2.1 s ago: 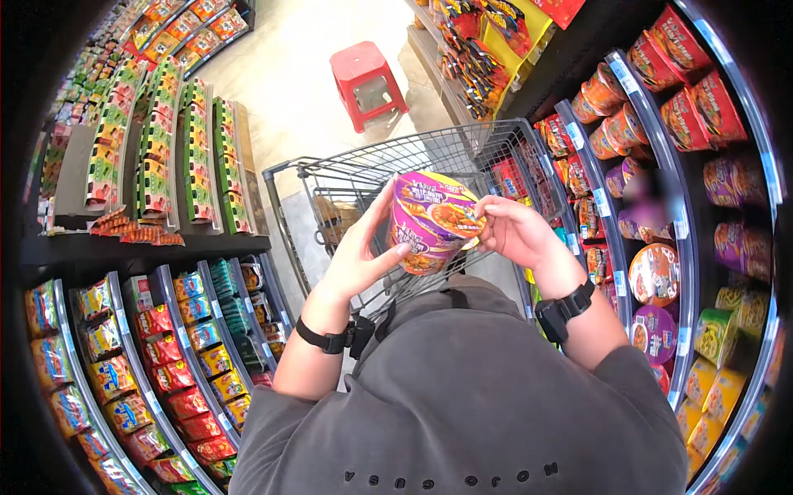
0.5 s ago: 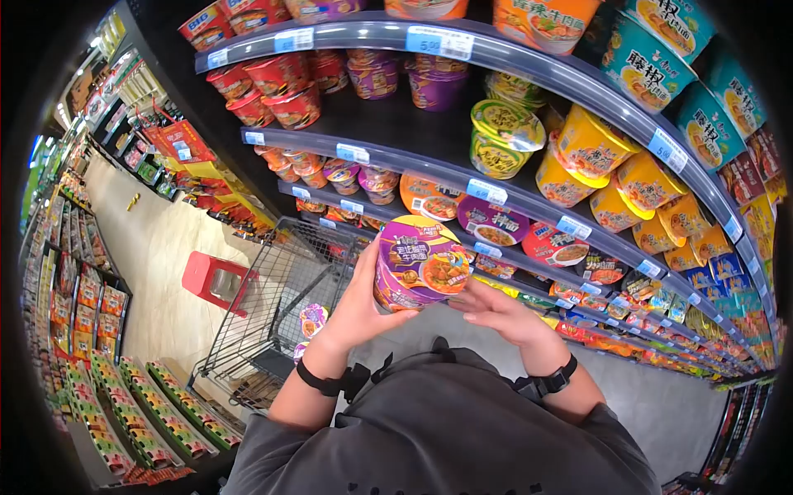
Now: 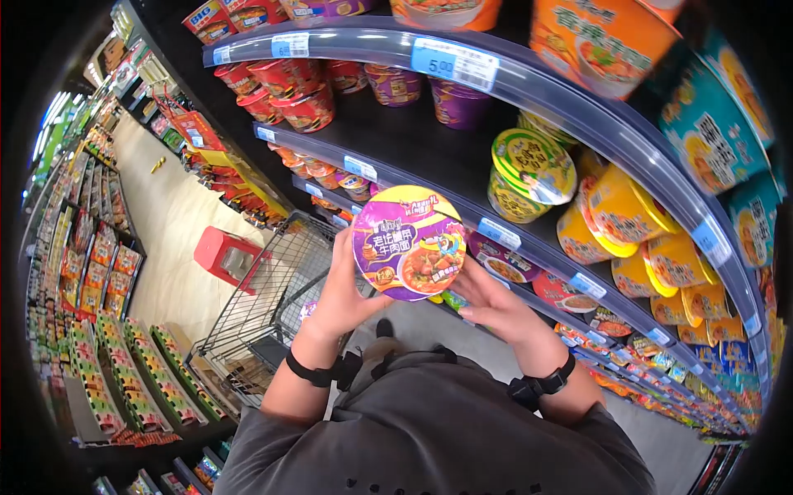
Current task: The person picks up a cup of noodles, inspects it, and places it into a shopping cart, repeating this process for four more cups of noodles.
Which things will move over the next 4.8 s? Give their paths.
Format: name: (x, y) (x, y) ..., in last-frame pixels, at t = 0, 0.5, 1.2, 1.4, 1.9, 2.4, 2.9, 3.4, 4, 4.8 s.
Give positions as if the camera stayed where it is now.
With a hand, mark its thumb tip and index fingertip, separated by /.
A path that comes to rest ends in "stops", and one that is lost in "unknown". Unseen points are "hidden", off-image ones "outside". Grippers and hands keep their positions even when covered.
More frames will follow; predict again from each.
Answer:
purple noodle cup: (409, 244) (374, 124) (364, 116) (358, 113) stops
left hand: (398, 297)/(368, 224) (367, 174)/(336, 125) (349, 142)/(334, 104) (344, 142)/(329, 104) (330, 173)/(312, 132) (335, 297)/(315, 266) (285, 355)/(273, 336) (218, 409)/(209, 397) (221, 414)/(216, 404) (278, 366)/(279, 363)
right hand: (459, 315)/(449, 247) (406, 185)/(413, 134) (384, 158)/(394, 115) (379, 157)/(389, 114) (420, 203)/(399, 178) (481, 311)/(453, 293) (467, 321)/(444, 316) (325, 366)/(317, 359) (281, 347)/(286, 346) (283, 336)/(292, 339)

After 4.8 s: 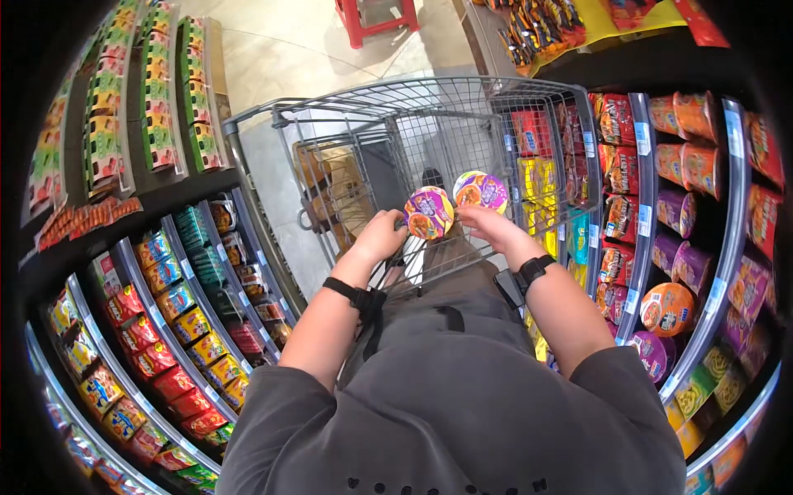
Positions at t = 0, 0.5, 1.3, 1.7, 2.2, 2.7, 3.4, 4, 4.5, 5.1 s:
purple noodle cup: (429, 213) (427, 218) (426, 219) (422, 283) (495, 354) (609, 377) (668, 393) (720, 363) (721, 344) (725, 345)
left hand: (406, 229)/(401, 217) (416, 214)/(402, 204) (381, 259)/(366, 194) (395, 377)/(352, 285) (458, 430)/(491, 333) (584, 433)/(652, 368) (641, 421)/(685, 399) (698, 388)/(732, 351) (712, 359)/(741, 331) (705, 359)/(738, 340)
right hand: (458, 211)/(453, 211) (444, 216)/(440, 218) (478, 207)/(475, 217) (496, 333)/(478, 329) (550, 437)/(542, 429) (601, 440)/(620, 404) (634, 448)/(664, 419) (682, 427)/(707, 394) (695, 391)/(715, 369) (686, 409)/(707, 381)

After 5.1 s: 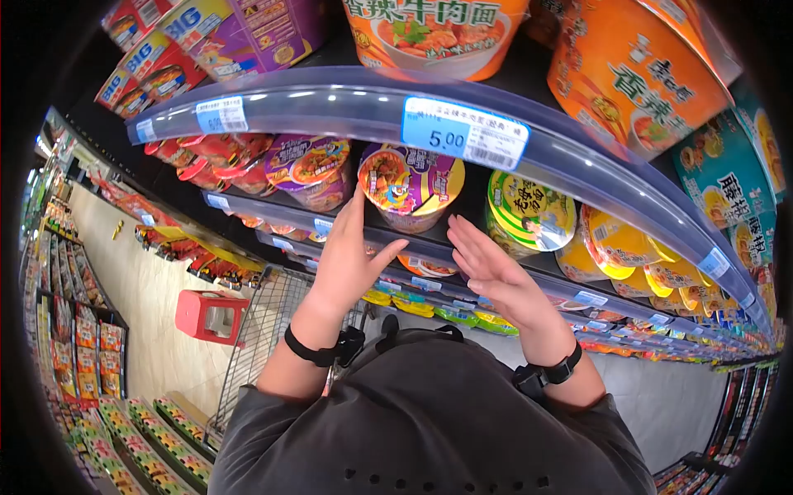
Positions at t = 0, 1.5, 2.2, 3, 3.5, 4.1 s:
purple noodle cup: (312, 369) (312, 369) (312, 369) (312, 369) (310, 370) (257, 425)
left hand: (402, 245)/(362, 185) (244, 472)/(231, 463) (250, 463)/(239, 454) (301, 387)/(301, 383) (298, 383)/(300, 380) (241, 447)/(233, 436)
right hand: (470, 287)/(460, 221) (328, 440)/(316, 430) (295, 434)/(290, 427) (312, 361)/(315, 364) (312, 370)/(316, 372) (263, 416)/(270, 418)

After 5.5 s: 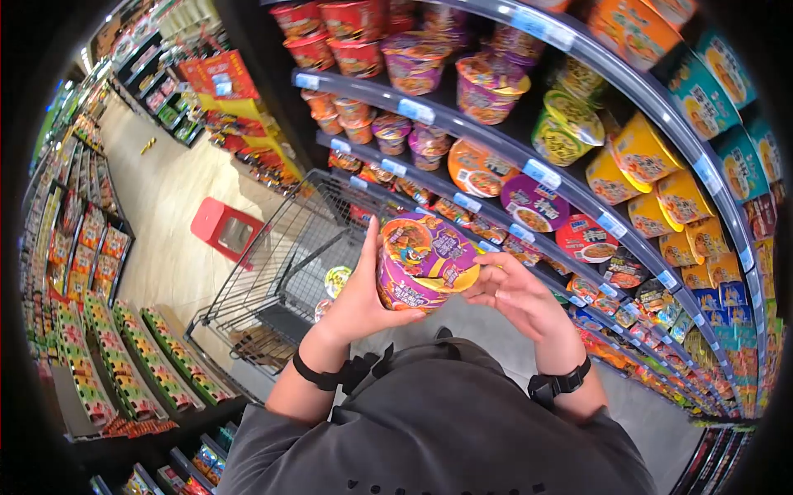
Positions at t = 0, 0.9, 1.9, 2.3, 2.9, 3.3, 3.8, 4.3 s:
purple noodle cup: (425, 261) (495, 165) (405, 24) (410, 40) (417, 29) stops
left hand: (425, 315)/(370, 219) (496, 229)/(456, 152) (413, 53)/(377, 22) (414, 51)/(392, 25) (404, 84)/(383, 52) (401, 197)/(382, 158) (345, 289)/(312, 256) (248, 351)/(214, 325)
right hand: (499, 290)/(478, 261) (559, 245)/(535, 181) (467, 54)/(457, 30) (470, 53)/(463, 23) (555, 129)/(532, 105) (585, 230)/(566, 212) (554, 269)/(533, 257) (443, 305)/(421, 294)

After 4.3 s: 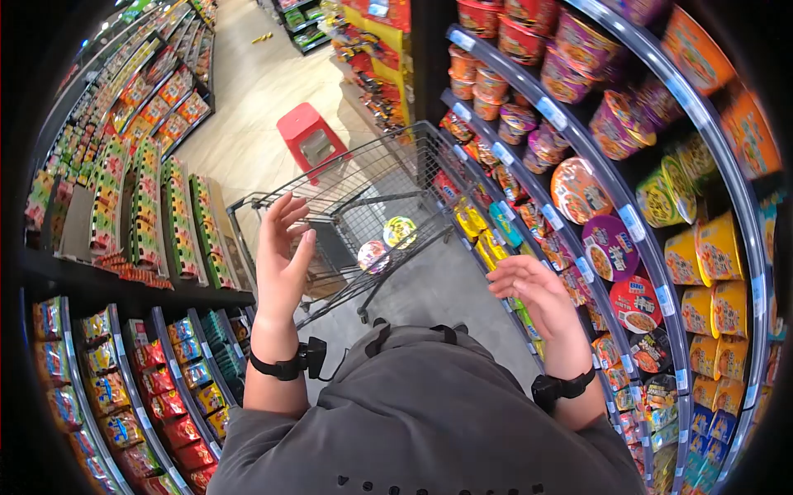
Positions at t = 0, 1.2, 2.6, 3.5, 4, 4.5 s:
green and yellow noodle cup: (399, 233) (399, 233) (400, 225) (318, 210) (287, 243) (352, 252)
left hand: (311, 234)/(291, 193) (252, 246)/(240, 227) (388, 230)/(391, 229) (292, 237)/(293, 210) (280, 276)/(270, 217) (342, 290)/(330, 197)
right hand: (517, 282)/(501, 264) (365, 228)/(360, 226) (408, 228)/(407, 236) (350, 206)/(351, 215) (340, 234)/(335, 245) (408, 287)/(393, 266)

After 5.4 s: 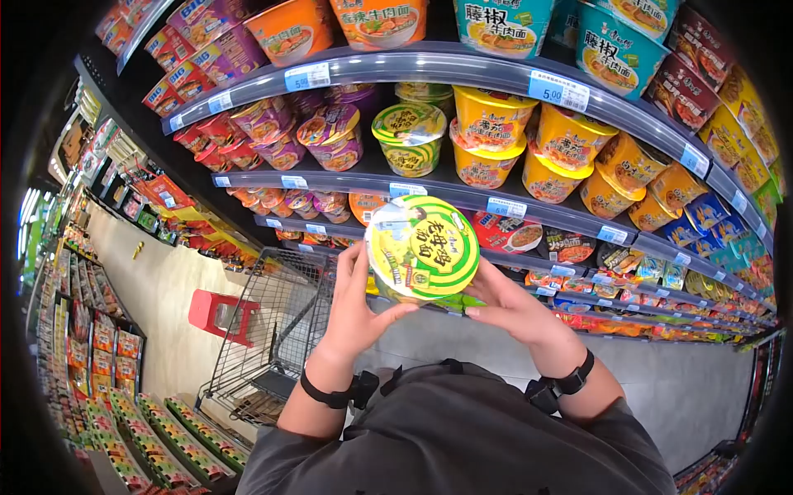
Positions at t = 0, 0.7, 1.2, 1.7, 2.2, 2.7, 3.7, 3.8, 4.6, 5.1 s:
green and yellow noodle cup: (421, 249) (388, 123) (400, 121) (401, 109) (401, 109) (401, 109) (401, 109) (401, 109) (401, 109) hidden
left hand: (415, 309)/(373, 239) (384, 166)/(347, 119) (394, 131)/(366, 91) (378, 144)/(349, 101) (327, 276)/(320, 255) (261, 352)/(249, 335) (206, 428)/(199, 420) (212, 419)/(205, 411) (298, 373)/(300, 373) (308, 373)/(309, 374)
right hand: (466, 314)/(455, 248) (444, 176)/(439, 124) (443, 155)/(445, 111) (489, 212)/(471, 177) (489, 288)/(474, 277) (425, 319)/(408, 313) (239, 385)/(238, 384) (245, 379)/(245, 379) (303, 369)/(307, 372) (308, 367)/(312, 370)

